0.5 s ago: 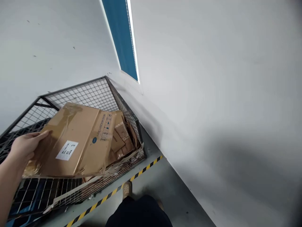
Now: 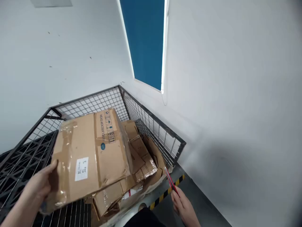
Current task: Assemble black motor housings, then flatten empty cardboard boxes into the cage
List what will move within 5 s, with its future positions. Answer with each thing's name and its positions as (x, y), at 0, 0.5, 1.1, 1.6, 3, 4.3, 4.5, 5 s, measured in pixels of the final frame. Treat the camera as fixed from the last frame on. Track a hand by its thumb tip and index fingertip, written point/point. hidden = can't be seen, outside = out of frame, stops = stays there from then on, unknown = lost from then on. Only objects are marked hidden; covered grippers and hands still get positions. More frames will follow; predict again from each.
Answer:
brown cardboard box with white label: (90, 156) (99, 183) (95, 175) hidden (98, 167) (100, 163) (101, 162) (101, 164)
red utility knife: (173, 184) (114, 149) (122, 148) (118, 147) (120, 148) (127, 168) (126, 161) (131, 175)
left hand: (60, 162)/(63, 165) (74, 192)/(74, 193) (111, 155)/(109, 146) unknown
right hand: (166, 184)/(161, 183) (117, 151)/(118, 160) (123, 151)/(124, 148) (119, 151)/(118, 146) (120, 150)/(120, 148) (132, 179)/(129, 168) (129, 170)/(127, 160) (136, 187)/(132, 175)

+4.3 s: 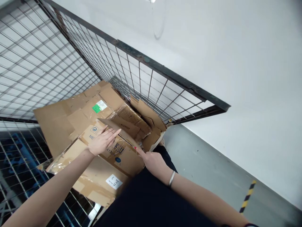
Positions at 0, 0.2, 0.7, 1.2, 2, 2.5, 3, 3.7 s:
brown cardboard box with white label: (99, 163) (99, 161) (100, 160) (101, 158) (108, 167) (105, 146) (102, 145) (98, 150)
red utility knife: (135, 149) (132, 144) (140, 150) (149, 156) (157, 130) hidden hidden (71, 166)
left hand: (114, 139)/(120, 130) (114, 138)/(120, 129) (115, 140)/(122, 135) (129, 141)/(126, 135) (59, 167)/(60, 173) (65, 179)/(69, 179) (76, 165)/(71, 164) (78, 168)/(75, 168)
right hand: (146, 157)/(137, 148) (139, 151)/(132, 142) (151, 159)/(142, 150) (156, 162)/(149, 155) (163, 131)/(162, 137) unknown

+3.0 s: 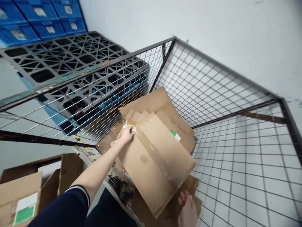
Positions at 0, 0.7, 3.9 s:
brown cardboard box with white label: (153, 161) (151, 162) (143, 161)
red utility knife: hidden (136, 133) (166, 175)
left hand: (134, 133)/(135, 128) (131, 135)/(131, 133) (131, 143)/(127, 138)

